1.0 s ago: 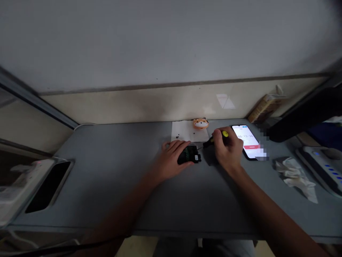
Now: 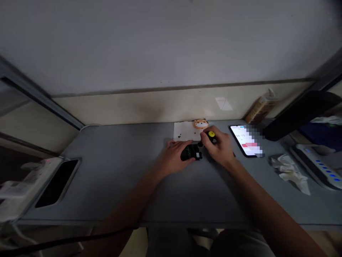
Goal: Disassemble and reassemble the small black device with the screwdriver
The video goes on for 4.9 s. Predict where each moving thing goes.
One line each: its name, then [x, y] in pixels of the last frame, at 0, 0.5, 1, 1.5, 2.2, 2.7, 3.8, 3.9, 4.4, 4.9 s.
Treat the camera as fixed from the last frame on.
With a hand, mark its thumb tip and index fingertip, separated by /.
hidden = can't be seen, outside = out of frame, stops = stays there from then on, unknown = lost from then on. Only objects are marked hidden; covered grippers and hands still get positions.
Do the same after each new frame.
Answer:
black screwdriver with yellow cap: [206, 139] [205, 135] [206, 131] [207, 131] [211, 133] [212, 135] stops
left hand: [193, 158]/[193, 142] [192, 158]/[193, 151] stops
right hand: [200, 133]/[203, 138] [199, 123]/[199, 128] [210, 118]/[206, 127] [213, 117]/[205, 126] [208, 119]/[212, 128] [212, 119]/[213, 128] [212, 122]/[212, 129] [219, 118]/[209, 127] [217, 116]/[210, 124] [214, 118]/[208, 125]

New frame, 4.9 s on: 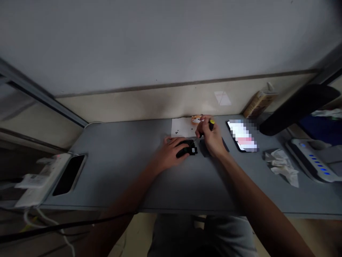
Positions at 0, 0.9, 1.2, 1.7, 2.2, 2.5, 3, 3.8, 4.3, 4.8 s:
black screwdriver with yellow cap: [204, 133] [201, 129] [202, 130] [206, 120] [206, 121] [205, 122] [201, 124] [198, 126] [193, 129] [191, 131]
left hand: [188, 152]/[189, 148] [188, 152]/[189, 147] [188, 153]/[189, 147] [187, 151]/[189, 147] [179, 142]/[182, 140] [178, 139]/[180, 138] [178, 140]/[179, 135] [176, 140]/[178, 137] [171, 140]/[177, 139] [173, 142]/[179, 142]
right hand: [205, 116]/[201, 122] [211, 112]/[200, 119] [202, 117]/[203, 124] [207, 115]/[209, 119] [209, 115]/[208, 119] [208, 116]/[207, 120] [208, 113]/[205, 122] [204, 115]/[201, 123] [195, 123]/[194, 126] [193, 124]/[192, 127]

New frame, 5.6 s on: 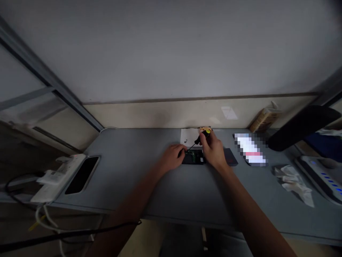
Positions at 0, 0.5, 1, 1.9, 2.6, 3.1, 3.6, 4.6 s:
right hand: [200, 133]/[201, 138] [199, 136]/[199, 138] [193, 139]/[198, 140] [202, 125]/[192, 128] [199, 125]/[202, 132] [201, 125]/[202, 131] stops

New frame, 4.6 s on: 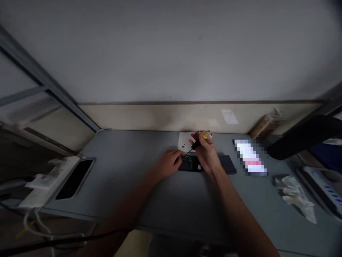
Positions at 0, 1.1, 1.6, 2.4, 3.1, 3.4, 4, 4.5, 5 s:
black screwdriver with yellow cap: [196, 144] [219, 161] [198, 162] [211, 144] [203, 145] [203, 146] [213, 146] [210, 150] [213, 149]
small black device body: [190, 163] [190, 166] [188, 164] [194, 167] [195, 164] [194, 160] stops
dark gray device cover: [226, 164] [216, 166] [196, 168] [196, 162] [196, 159] [194, 157] [195, 153] stops
left hand: [179, 157]/[185, 157] [183, 174]/[188, 151] [186, 176]/[190, 151] [188, 172]/[188, 159] [185, 164]/[188, 158] [185, 160]/[186, 157] [184, 157]/[185, 152] [185, 159]/[186, 155] [185, 156]/[185, 158]
right hand: [199, 133]/[199, 136] [222, 176]/[214, 162] [203, 177]/[194, 162] [220, 137]/[213, 143] [204, 144]/[202, 144] [205, 143]/[202, 144] [220, 139]/[214, 144] [215, 143]/[211, 148] [219, 142]/[215, 146]

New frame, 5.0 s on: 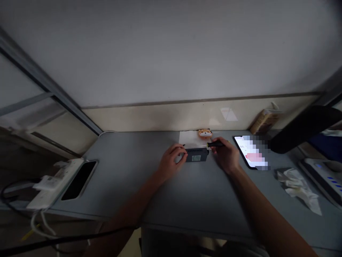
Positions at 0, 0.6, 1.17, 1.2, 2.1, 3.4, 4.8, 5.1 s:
black screwdriver with yellow cap: [213, 144] [204, 146] [209, 143] [209, 142] [223, 141] [224, 145] [223, 145] [225, 144]
left hand: [185, 153]/[186, 155] [186, 154]/[186, 156] [186, 154]/[184, 158] [185, 154]/[184, 158] [176, 154]/[180, 155] [197, 153]/[198, 153] [198, 153]/[197, 153] [200, 155]/[198, 150]
right hand: [218, 137]/[215, 141] [205, 142]/[203, 144] [214, 135]/[208, 140] [213, 135]/[208, 141] [232, 131]/[225, 140] [237, 127]/[224, 142] [238, 127]/[225, 142] [242, 127]/[226, 141]

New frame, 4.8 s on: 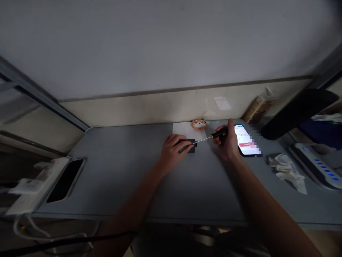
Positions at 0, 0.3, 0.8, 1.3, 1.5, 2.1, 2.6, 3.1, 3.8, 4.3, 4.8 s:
black screwdriver with yellow cap: [217, 134] [220, 133] [218, 134] [219, 134] [220, 134] [203, 134] [210, 131] [217, 130] [217, 131] [226, 128] [215, 134]
small black device body: [184, 146] [185, 146] [186, 146] [186, 147] [187, 146] [193, 150] [190, 149] [192, 150] [193, 151] [197, 153] [195, 146]
dark gray device cover: [187, 141] [188, 143] [188, 142] [188, 141] [189, 142] [197, 145] [190, 144] [192, 142] [193, 142] [197, 147] [195, 151]
left hand: [192, 145]/[191, 144] [194, 146]/[191, 141] [192, 145]/[191, 142] [191, 144]/[192, 144] [191, 145]/[193, 145] [198, 150]/[202, 149] [183, 150]/[188, 140] [184, 144]/[185, 143] [187, 162]/[187, 138] [188, 148]/[188, 151] [179, 138]/[184, 144]
right hand: [232, 115]/[219, 131] [237, 114]/[221, 131] [232, 116]/[219, 131] [234, 115]/[220, 131] [237, 115]/[221, 131] [209, 126]/[201, 133] [221, 118]/[209, 129] [229, 116]/[216, 128] [231, 116]/[217, 128] [243, 115]/[226, 126] [226, 116]/[216, 131]

